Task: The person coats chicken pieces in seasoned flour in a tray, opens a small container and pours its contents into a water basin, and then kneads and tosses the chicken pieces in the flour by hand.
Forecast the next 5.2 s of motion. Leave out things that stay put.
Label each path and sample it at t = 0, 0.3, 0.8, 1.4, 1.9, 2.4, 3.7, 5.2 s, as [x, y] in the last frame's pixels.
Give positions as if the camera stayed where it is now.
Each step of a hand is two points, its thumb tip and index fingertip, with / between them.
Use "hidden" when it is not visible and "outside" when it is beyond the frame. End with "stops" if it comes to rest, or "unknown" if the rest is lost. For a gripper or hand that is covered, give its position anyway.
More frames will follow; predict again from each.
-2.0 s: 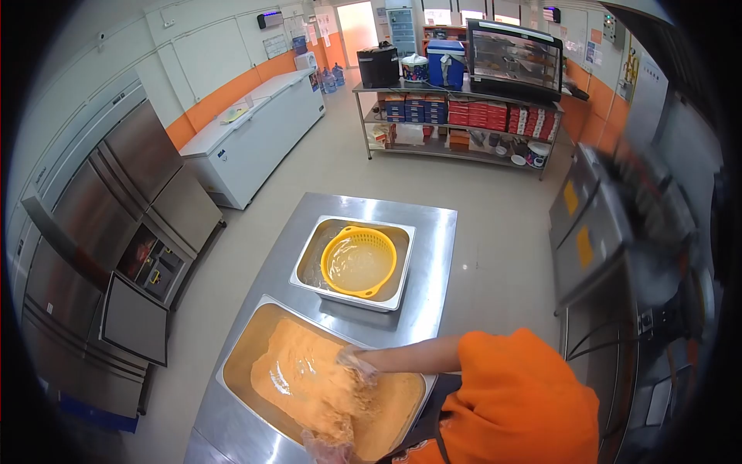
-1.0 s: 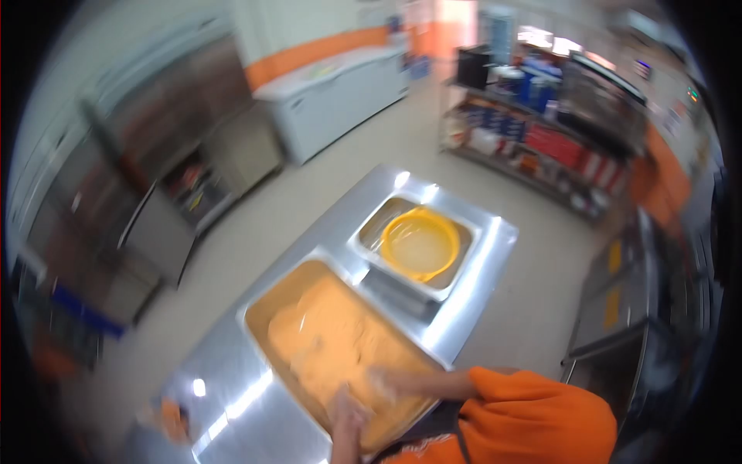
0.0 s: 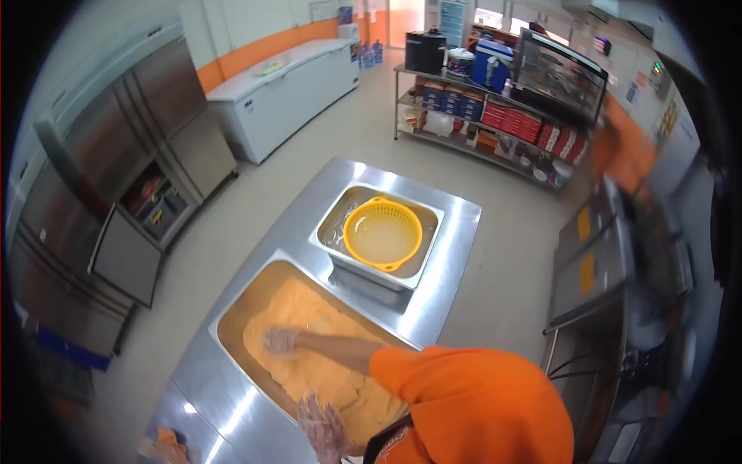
flour-coated chicken pieces: hidden hidden hidden [362, 395] [309, 352] [301, 360] hidden [289, 345]
left hand: [332, 407]/[313, 395] [332, 409]/[314, 398] [332, 407]/[314, 396] [365, 393]/[355, 384] [361, 402]/[353, 395] [307, 383]/[291, 378] [260, 357]/[259, 357] [359, 403]/[359, 399]
right hand: [271, 352]/[273, 350] [316, 398]/[322, 394] [321, 353]/[325, 350] [359, 381]/[365, 382] [357, 369]/[369, 369] [306, 330]/[318, 334] [281, 380]/[278, 374] [368, 391]/[375, 393]

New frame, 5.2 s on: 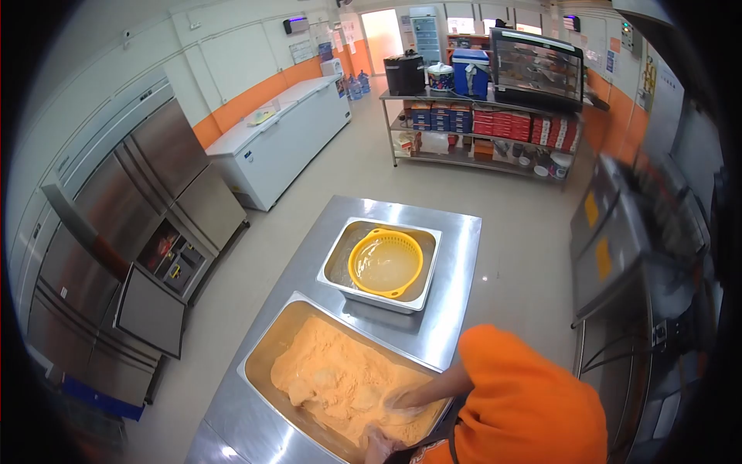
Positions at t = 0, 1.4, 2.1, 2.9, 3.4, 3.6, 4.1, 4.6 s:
flour-coated chicken pieces: [313, 386] [313, 386] [313, 386] [313, 386] [302, 381] [309, 389] [362, 404] [376, 411]
left hand: [379, 423]/[381, 419] [371, 425]/[372, 420] [359, 421]/[340, 410] [354, 423]/[340, 412] [342, 434]/[333, 422] [343, 433]/[331, 423] [338, 435]/[325, 424] [335, 433]/[333, 431]
right hand: [391, 411]/[398, 413] [374, 413]/[382, 416] [291, 362]/[293, 360] [342, 369]/[346, 358] [290, 364]/[296, 351] [301, 379]/[306, 370] [333, 382]/[331, 380] [326, 411]/[325, 409]

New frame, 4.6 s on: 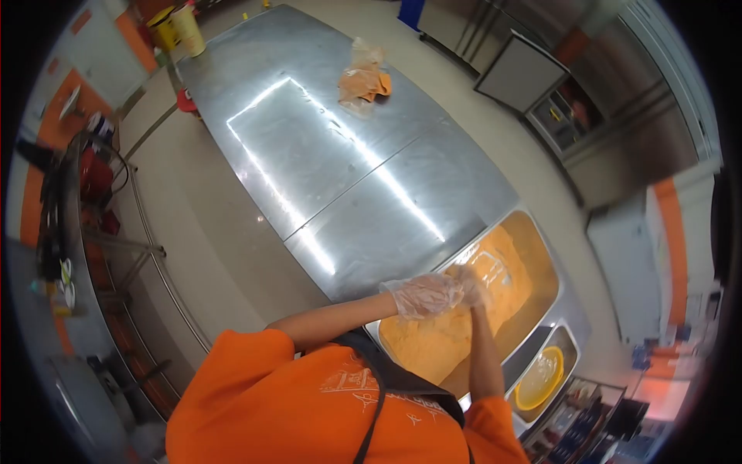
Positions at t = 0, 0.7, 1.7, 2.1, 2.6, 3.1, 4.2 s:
flour-coated chicken pieces: [432, 334] [419, 342] [472, 316] [481, 289] [460, 276] hidden [435, 332]
left hand: [447, 302]/[448, 298] [438, 323]/[431, 322] [455, 292]/[451, 305] [456, 308]/[455, 310] [432, 323]/[450, 318] [439, 324]/[461, 314] [440, 340]/[441, 329]
right hand: [451, 278]/[450, 274] [464, 339]/[466, 336] [493, 329]/[483, 317] [471, 333]/[463, 325] [473, 283]/[478, 284] [488, 248]/[488, 251] [436, 333]/[433, 333]

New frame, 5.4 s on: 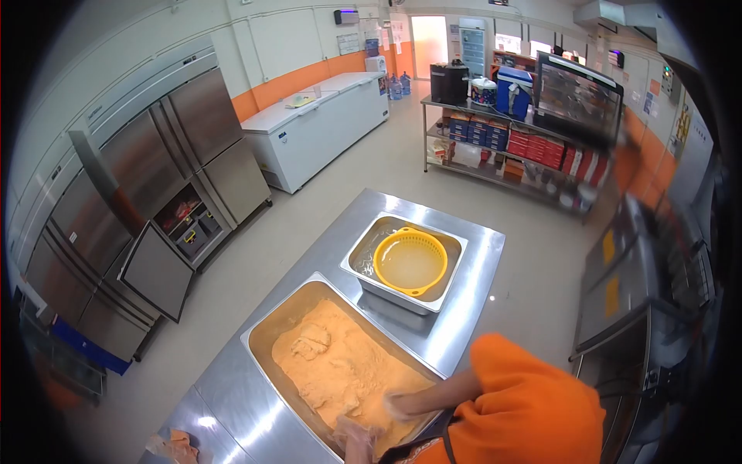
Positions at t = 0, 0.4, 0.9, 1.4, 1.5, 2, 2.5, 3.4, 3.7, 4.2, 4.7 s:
flour-coated chicken pieces: [313, 346] [317, 375] [300, 371] [358, 391] [366, 398] [360, 405] [360, 405] [360, 405] [369, 401] [363, 397] [302, 362]
left hand: [366, 424]/[366, 419] [346, 421]/[335, 408] [363, 431]/[351, 414] [355, 427]/[347, 411] [354, 428]/[347, 413] [357, 429]/[345, 414] [350, 433]/[344, 417] [356, 429]/[352, 417] [361, 422]/[341, 425] [333, 402]/[352, 396] [341, 403]/[358, 394]
right hand: [378, 406]/[381, 405] [327, 340]/[319, 332] [289, 349]/[293, 346] [353, 412]/[357, 406] [363, 405]/[363, 402] [318, 348]/[319, 337] [324, 340]/[318, 331] [343, 381]/[346, 379] [355, 364]/[360, 363] [365, 367]/[362, 375] [384, 380]/[379, 386]

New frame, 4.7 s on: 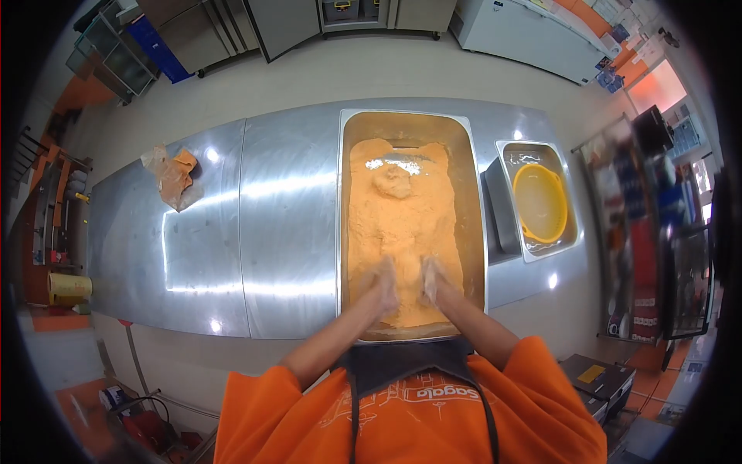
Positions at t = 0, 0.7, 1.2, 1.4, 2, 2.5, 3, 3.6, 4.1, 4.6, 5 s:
flour-coated chicken pieces: [392, 182] [390, 183] [375, 194] [379, 203] [391, 233] [402, 261] [418, 233] [405, 216] hidden hidden hidden
left hand: [387, 252]/[406, 256] [385, 250]/[383, 260] [383, 280]/[386, 259] [390, 279]/[389, 254] [391, 258]/[375, 258] [396, 279]/[394, 277] [402, 244]/[414, 244] [399, 265]/[392, 258] [388, 271]/[390, 270] [394, 271]/[384, 256] [407, 249]/[395, 237]
right hand: [427, 263]/[415, 263] [433, 205]/[427, 209] [361, 199]/[374, 199] [371, 245]/[378, 246] [422, 252]/[424, 256] [424, 250]/[421, 255] [448, 246]/[445, 253] [447, 215]/[442, 221] [369, 184]/[378, 182] [343, 242]/[353, 236] [330, 220]/[341, 211]

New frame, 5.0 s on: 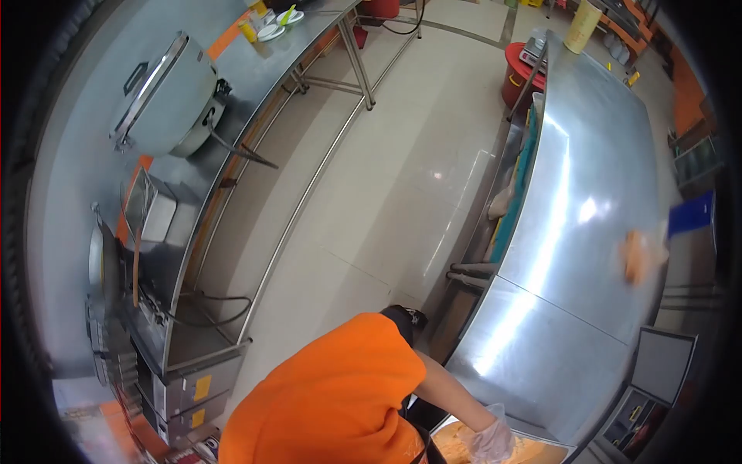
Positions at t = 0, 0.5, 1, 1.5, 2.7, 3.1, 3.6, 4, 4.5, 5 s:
flour-coated chicken pieces: hidden hidden [462, 453] hidden outside [477, 462] outside outside outside hidden
left hand: [475, 460]/[489, 456] [473, 463]/[488, 459] [485, 459]/[494, 459] outside/[484, 449] [469, 453]/[460, 445] [459, 431]/[453, 422] [475, 459]/[477, 447] [462, 460]/outside [466, 461]/outside outside
right hand: [534, 414]/[530, 418] [530, 430]/[525, 433] [487, 453]/[481, 453] [458, 447]/[454, 446] [447, 430]/[445, 426] [430, 437]/[428, 436] outside outside/[502, 460] [507, 454]/[502, 450] [474, 428]/[473, 425]

